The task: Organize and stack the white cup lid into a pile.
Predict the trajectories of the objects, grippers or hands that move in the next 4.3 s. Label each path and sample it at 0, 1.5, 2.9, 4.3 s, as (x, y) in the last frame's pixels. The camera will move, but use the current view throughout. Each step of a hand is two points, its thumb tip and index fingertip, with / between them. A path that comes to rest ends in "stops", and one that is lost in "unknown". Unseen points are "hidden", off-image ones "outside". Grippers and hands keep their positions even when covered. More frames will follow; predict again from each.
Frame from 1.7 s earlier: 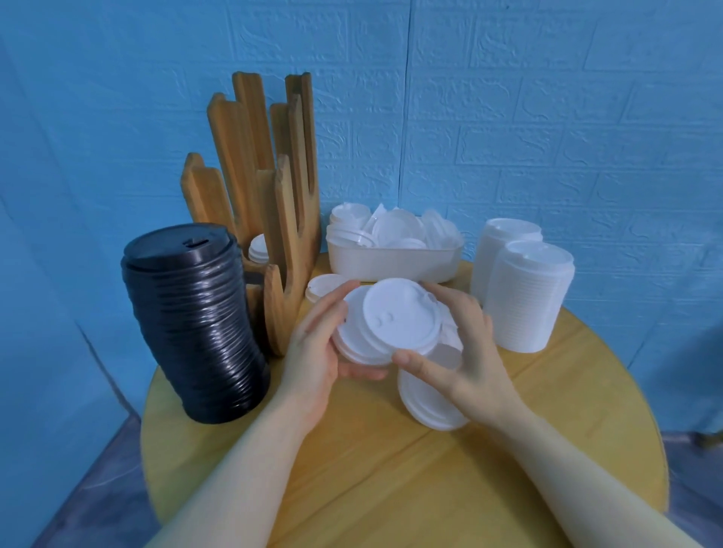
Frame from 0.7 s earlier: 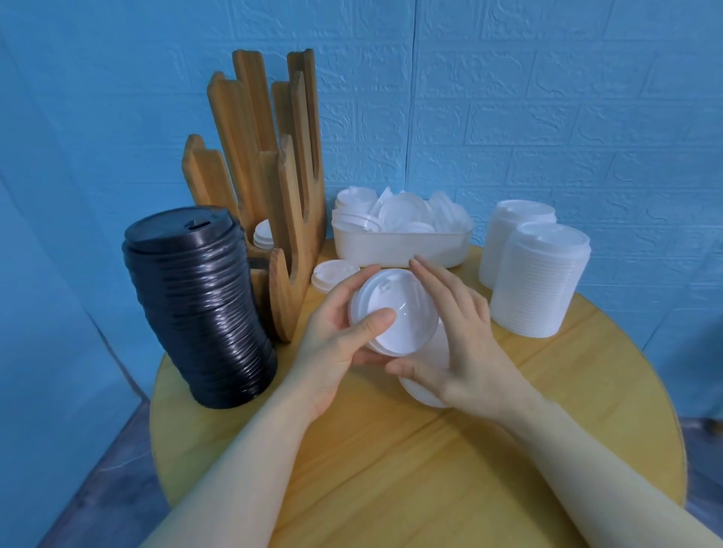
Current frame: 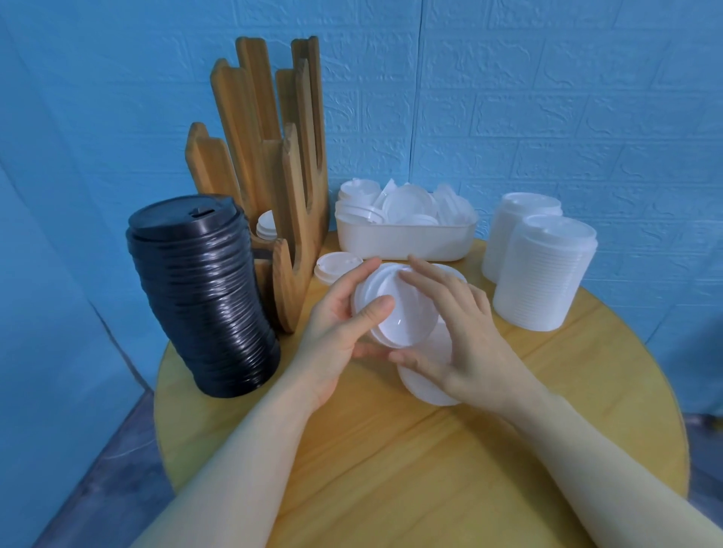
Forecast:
stack of white cup lids: (386, 306) (359, 301) (407, 307) (377, 304)
white cup lid: (403, 305) (362, 289) hidden hidden
white cup lid: (429, 377) (437, 374) (428, 302) (382, 292)
left hand: (391, 301)/(386, 260) (337, 277)/(345, 259) (413, 303)/(402, 262) (370, 287)/(365, 258)
right hand: (393, 345)/(399, 272) (423, 412)/(402, 330) (406, 332)/(435, 264) (430, 336)/(459, 256)

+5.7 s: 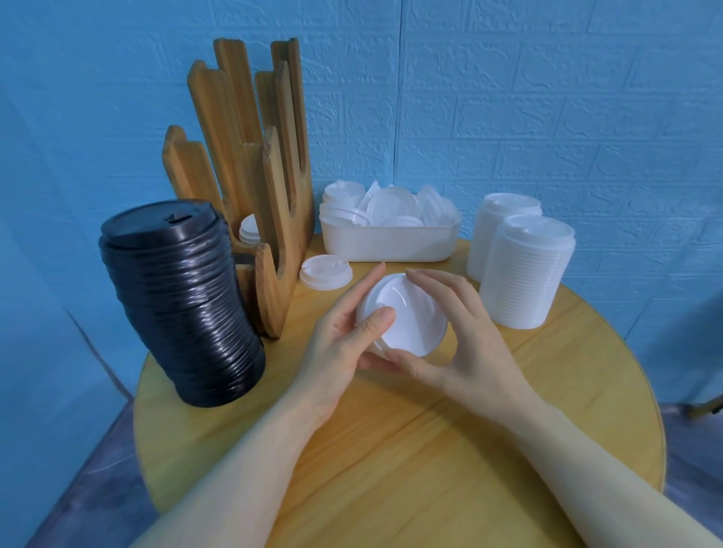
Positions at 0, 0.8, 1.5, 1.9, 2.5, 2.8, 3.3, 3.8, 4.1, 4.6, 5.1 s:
stack of white cup lids: (393, 318) (397, 316) (356, 301) (350, 305) (359, 307) (368, 307) (370, 317) (384, 311) (389, 316) (387, 303) (388, 303)
white cup lid: (409, 315) (400, 309) (360, 290) (355, 293) (363, 297) (372, 298) hidden hidden hidden hidden hidden
white cup lid: (417, 288) (417, 288) (417, 288) (422, 296) (457, 268) (434, 279) (410, 308) (406, 308) (409, 312) (413, 300) (414, 301)
left hand: (391, 311)/(387, 264) (379, 309)/(381, 263) (359, 294)/(338, 260) (340, 291)/(328, 263) (349, 295)/(338, 263) (366, 294)/(348, 261) (393, 309)/(370, 273) (403, 317)/(383, 270) (402, 315)/(390, 277) (406, 312)/(380, 264) (388, 309)/(378, 262)
right hand: (390, 344)/(408, 272) (388, 354)/(408, 268) (419, 340)/(448, 269) (429, 313)/(424, 317) (486, 274)/(479, 277) (472, 284)/(458, 280) (437, 347)/(424, 269) (386, 344)/(423, 270) (387, 344)/(417, 263) (390, 341)/(421, 263) (395, 339)/(424, 264)

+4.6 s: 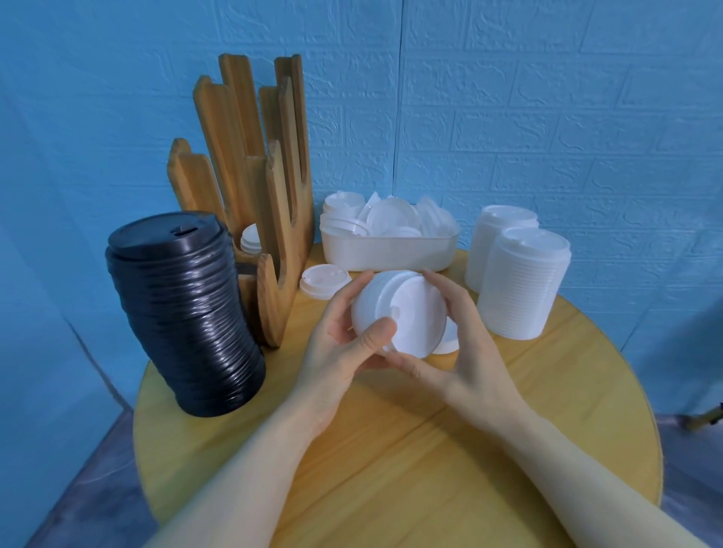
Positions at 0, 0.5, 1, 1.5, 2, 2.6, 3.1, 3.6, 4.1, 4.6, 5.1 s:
stack of white cup lids: (386, 314) (387, 315) (391, 316) (394, 321) (400, 325) (362, 315) (362, 314) (365, 316) (375, 323) (386, 325) (389, 327)
white cup lid: (413, 314) (417, 314) (417, 315) (409, 321) (408, 324) (369, 306) (368, 306) hidden hidden hidden hidden
white cup lid: (448, 336) (448, 336) (448, 336) (448, 336) (448, 336) (436, 320) (444, 283) (408, 313) (413, 326) (411, 324) (403, 328)
left hand: (406, 323)/(380, 275) (388, 320)/(378, 273) (391, 310)/(382, 274) (390, 319)/(385, 278) (384, 318)/(387, 277) (356, 307)/(350, 271) (358, 305)/(349, 272) (366, 304)/(360, 272) (395, 323)/(377, 281) (393, 323)/(387, 282) (393, 313)/(381, 273)
right hand: (390, 352)/(420, 275) (395, 350)/(423, 276) (395, 352)/(421, 276) (384, 361)/(413, 279) (386, 370)/(414, 281) (446, 343)/(441, 342) (467, 296)/(471, 293) (448, 318)/(434, 296) (405, 348)/(424, 284) (398, 361)/(422, 279) (384, 370)/(417, 292)

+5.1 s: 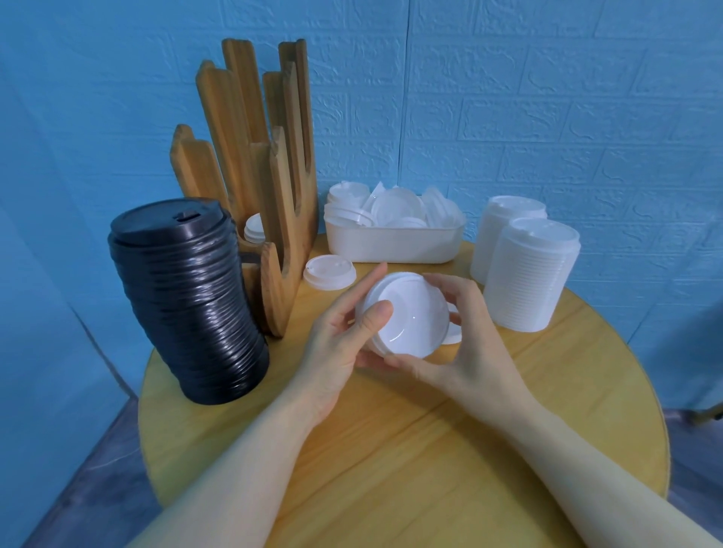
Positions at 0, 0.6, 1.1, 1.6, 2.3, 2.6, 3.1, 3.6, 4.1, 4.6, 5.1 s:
stack of white cup lids: (394, 316) (394, 311) (363, 301) (361, 299) (361, 307) (373, 314) (392, 314) (397, 317) (405, 331) (397, 341) (367, 341)
white cup lid: (410, 315) (403, 306) (371, 292) (368, 292) hidden hidden hidden hidden hidden hidden hidden
white cup lid: (452, 328) (452, 328) (441, 310) (434, 287) (404, 294) (418, 309) (422, 312) (416, 315) (413, 321) (397, 321) (361, 321)
left hand: (398, 303)/(386, 262) (391, 314)/(385, 264) (363, 299)/(351, 257) (366, 295)/(347, 256) (383, 303)/(362, 262) (403, 318)/(379, 270) (414, 325)/(398, 272) (408, 314)/(392, 268) (402, 306)/(395, 277) (404, 361)/(373, 283) (375, 368)/(353, 297)
right hand: (389, 360)/(422, 282) (398, 355)/(424, 267) (454, 318)/(453, 319) (466, 297)/(449, 291) (424, 331)/(438, 264) (414, 352)/(428, 271) (398, 346)/(432, 268) (390, 357)/(425, 284) (394, 362)/(418, 281) (407, 349)/(411, 300) (403, 317)/(387, 304)

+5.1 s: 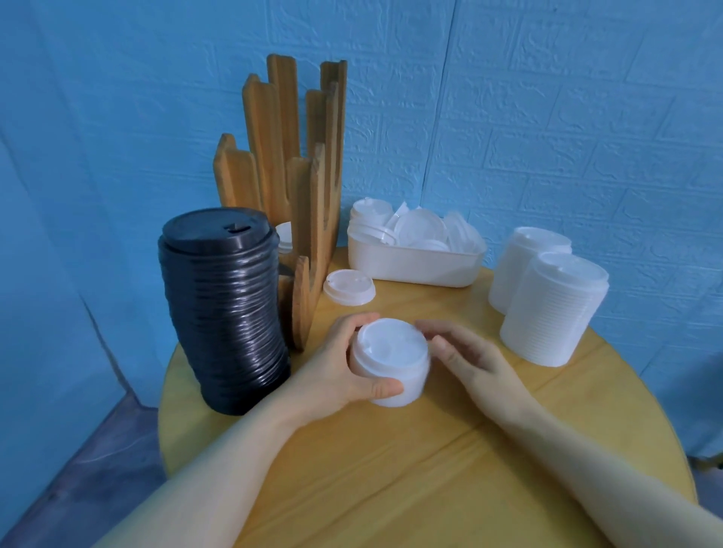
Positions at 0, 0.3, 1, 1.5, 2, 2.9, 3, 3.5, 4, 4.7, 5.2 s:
stack of white cup lids: (390, 363) (386, 356) (389, 361) (394, 365) (392, 372) (394, 370) (395, 366) (395, 362) (398, 369) (464, 516) (478, 546)
white cup lid: (349, 286) (349, 286) (434, 325) (451, 317) (398, 343) (395, 344) (396, 344) (396, 336) (400, 346) (477, 504) outside
white plastic tub of lids: (415, 256) (415, 256) (415, 256) (415, 256) (415, 256) (415, 256) (415, 256) (413, 255) (410, 269) (427, 358) (433, 407)
left hand: (397, 391)/(377, 316) (399, 385)/(373, 311) (401, 391)/(380, 318) (402, 391)/(382, 314) (401, 395)/(371, 299) (405, 382)/(387, 309) (407, 381)/(390, 308) (407, 379)/(393, 309) (414, 400)/(396, 317) outside/(447, 422) outside/(459, 445)
right hand: (429, 342)/(413, 327) (383, 296)/(364, 273) (443, 332)/(431, 326) (441, 325)/(454, 297) (398, 369)/(385, 332) (410, 344)/(386, 333) (419, 306)/(406, 298) (413, 275)/(400, 260) (401, 289)/(389, 272) (417, 371)/(409, 392) (492, 376)/(471, 344)

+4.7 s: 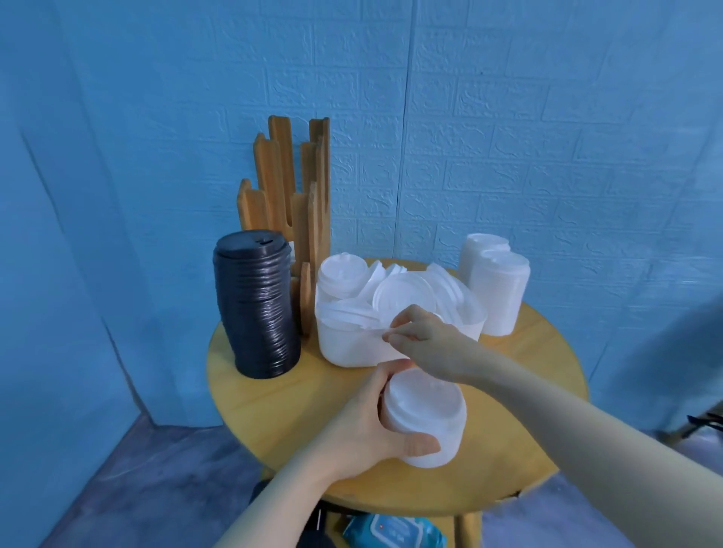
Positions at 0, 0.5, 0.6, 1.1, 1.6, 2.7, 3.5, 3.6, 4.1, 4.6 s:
stack of white cup lids: (424, 418) (432, 432) (436, 434) (456, 430) (448, 440) (446, 441) (430, 436) stops
white cup lid: (425, 395) (432, 410) (436, 412) (456, 408) (436, 413) hidden hidden hidden hidden hidden
white plastic tub of lids: (398, 325) (400, 350) stops
white cup lid: hidden hidden (458, 316) (481, 316) (473, 391) (446, 410) (430, 407) stops
white cup lid: (404, 297) (404, 297) (404, 297) (404, 297) (404, 297) (404, 297) (404, 297) (404, 297) (408, 316) (470, 354)
left hand: (435, 445)/(411, 364) (441, 461)/(419, 375) (445, 462)/(423, 376) (476, 467)/(441, 373) (471, 472)/(437, 373) (452, 477)/(434, 371) (444, 463)/(422, 372) (443, 463)/(420, 372) (443, 463)/(420, 372) (446, 459)/(410, 342)
right hand: (389, 331)/(387, 350) (433, 323)/(421, 306) (458, 320)/(465, 298) (500, 304)/(503, 284) (510, 384)/(493, 370) (449, 446)/(421, 400) (434, 419)/(412, 405) (448, 368)/(435, 367) (428, 301)/(428, 299) (478, 333)/(474, 336)

